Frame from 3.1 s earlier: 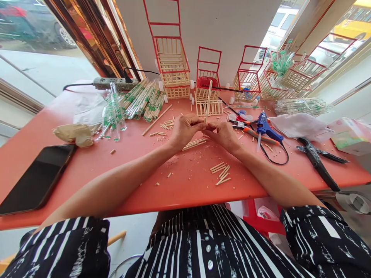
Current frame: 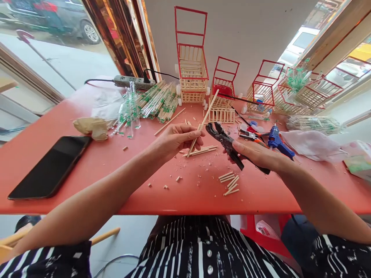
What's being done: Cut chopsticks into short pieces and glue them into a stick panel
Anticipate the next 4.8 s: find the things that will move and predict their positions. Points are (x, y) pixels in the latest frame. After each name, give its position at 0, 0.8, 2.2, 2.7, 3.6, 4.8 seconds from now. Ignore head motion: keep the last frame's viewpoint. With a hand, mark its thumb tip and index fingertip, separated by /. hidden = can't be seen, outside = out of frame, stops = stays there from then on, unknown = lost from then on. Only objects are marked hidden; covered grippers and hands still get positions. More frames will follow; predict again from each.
black cutting pliers: (229, 144) (217, 142) (217, 141) (218, 139) (217, 140) (215, 140)
wooden chopstick: (203, 123) (208, 131) (209, 131) (214, 123) stops
short wooden stick piece: (194, 141) (196, 148) (197, 150) hidden hidden hidden
left hand: (206, 132)/(205, 136) (211, 141)/(206, 144) (213, 143)/(207, 144) (206, 137)/(207, 143) (202, 136)/(202, 140) (200, 136)/(201, 140)
right hand: (230, 142)/(225, 154) (217, 146)/(221, 157) (216, 148)/(229, 157) stops

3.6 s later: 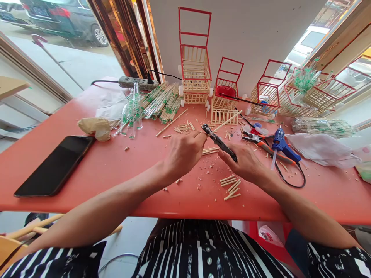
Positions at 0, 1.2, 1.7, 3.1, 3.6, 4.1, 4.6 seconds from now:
black cutting pliers: (219, 142) (216, 142) (215, 140) (245, 123) (263, 118) (262, 119) (256, 120)
wooden chopstick: (219, 127) (216, 127) (215, 126) (224, 132) (224, 132) (217, 130) (209, 128)
left hand: (203, 138)/(204, 142) (202, 138)/(203, 142) (201, 138)/(202, 141) (197, 132)/(195, 139) (221, 129)/(220, 132) (224, 127)/(223, 131) (215, 130)/(210, 125)
right hand: (216, 151)/(226, 159) (216, 149)/(229, 160) (214, 148)/(224, 159) (252, 123)/(236, 143) (278, 110)/(243, 122) (278, 111)/(236, 125) (267, 114)/(234, 130)

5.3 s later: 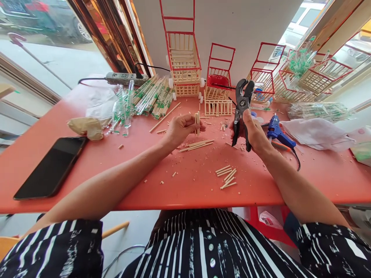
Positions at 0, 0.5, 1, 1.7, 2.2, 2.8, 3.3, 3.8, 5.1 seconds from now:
black cutting pliers: (242, 110) (239, 111) (232, 117) (227, 124) (229, 121) (226, 125) (226, 126) (224, 129) hidden
wooden chopstick: (198, 123) (217, 137) (220, 141) hidden hidden hidden hidden hidden hidden
short wooden stick piece: (195, 124) (214, 138) hidden hidden hidden hidden hidden hidden hidden
left hand: (204, 126)/(200, 124) (228, 140)/(220, 138) (228, 143)/(225, 144) (220, 142)/(219, 144) (218, 140)/(216, 146) (220, 142)/(220, 144) (220, 141)/(220, 146) (220, 140)/(221, 142) (225, 153)/(217, 140)
right hand: (245, 108)/(231, 128) (221, 129)/(222, 131) (218, 134)/(224, 135) (221, 132)/(230, 137) (219, 130)/(231, 136) (220, 133)/(224, 136) (220, 134)/(225, 137) (222, 135)/(228, 137) unknown

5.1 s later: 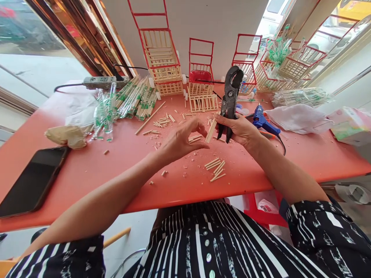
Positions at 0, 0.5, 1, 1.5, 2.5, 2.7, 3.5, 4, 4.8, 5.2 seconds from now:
black cutting pliers: hidden (229, 101) (222, 103) (217, 108) (209, 125) (208, 126) (203, 124) (203, 124) (200, 122) (200, 122)
wooden chopstick: hidden (211, 127) (204, 135) (186, 119) (185, 130) (184, 131) (183, 133) (182, 132) (180, 130) (179, 130)
short wooden stick piece: hidden (209, 128) (201, 139) (184, 122) (183, 132) (182, 133) (181, 135) (180, 134) (178, 132) (177, 132)
left hand: (211, 145)/(202, 134) (214, 138)/(204, 130) (216, 133)/(210, 138) (197, 121)/(193, 128) (194, 131)/(191, 136) (194, 131)/(190, 136) (195, 135)/(189, 139) (193, 135)/(187, 138) (190, 131)/(186, 135) (190, 131)/(185, 134)

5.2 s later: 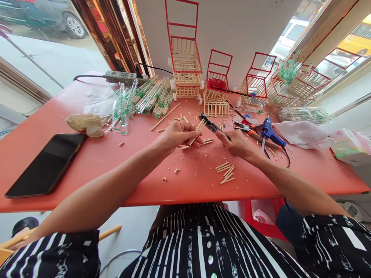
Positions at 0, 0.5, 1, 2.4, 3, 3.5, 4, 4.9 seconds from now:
black cutting pliers: (214, 127) (201, 113) (207, 109) hidden (328, 149) (331, 142) (273, 105) (250, 120)
wooden chopstick: (197, 132) (185, 119) (183, 121) (196, 138) hidden hidden hidden hidden
wooden chopstick: (166, 117) (166, 117) (166, 117) (166, 117) (166, 117) (166, 117) (183, 121) (212, 127)
short wooden stick piece: (194, 134) (183, 121) (180, 122) hidden hidden hidden hidden hidden
left hand: (208, 135)/(201, 137) (195, 119)/(190, 124) (190, 124)/(184, 127) (186, 124)/(188, 128) unknown
right hand: (214, 131)/(228, 144) (202, 115)/(218, 133) (208, 110)/(221, 130) unknown

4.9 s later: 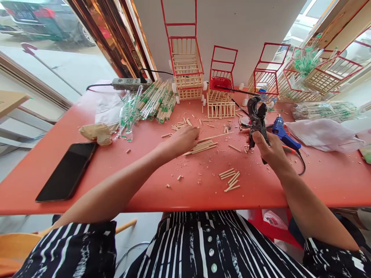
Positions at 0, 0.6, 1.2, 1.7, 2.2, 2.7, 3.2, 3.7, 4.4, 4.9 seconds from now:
black cutting pliers: (257, 124) (246, 113) (208, 117) (208, 119) (207, 120) (207, 121) (227, 102) (236, 104) (223, 109) (230, 129)
wooden chopstick: (212, 137) (198, 103) (204, 104) (209, 104) (208, 108) (209, 109) (211, 125) (222, 121) (212, 128) (191, 109)
short wooden stick piece: hidden hidden hidden hidden hidden hidden (210, 132) (216, 130) (207, 138) (192, 135)
left hand: (194, 140)/(193, 144) (209, 131)/(205, 130) (208, 132)/(206, 134) (207, 132)/(208, 134) (208, 133)/(209, 134) (207, 133)/(209, 135) (210, 134)/(211, 137) (216, 140)/(209, 133) (223, 133)/(209, 133) (200, 133)/(200, 132)
right hand: (253, 131)/(242, 136) (231, 127)/(232, 131) (203, 124)/(208, 127) (208, 125)/(209, 126) (210, 127)/(208, 128) (212, 128)/(208, 129) (209, 120)/(219, 124) (215, 116)/(224, 117) (205, 124)/(215, 131) (225, 131)/(228, 143)

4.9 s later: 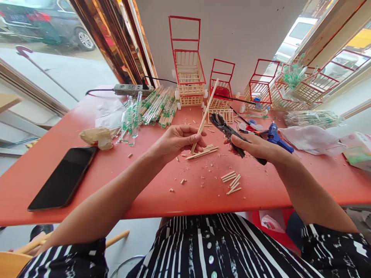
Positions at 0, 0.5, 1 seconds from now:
black cutting pliers: (231, 134) (218, 136) (217, 137)
wooden chopstick: (205, 117) (207, 126) (208, 130)
short wooden stick piece: (197, 139) (197, 145) (198, 146)
left hand: (206, 137)/(204, 136) (207, 144)/(208, 140) (207, 147)/(210, 143)
right hand: (228, 136)/(229, 147) (218, 141)/(224, 154) (217, 143)/(225, 155)

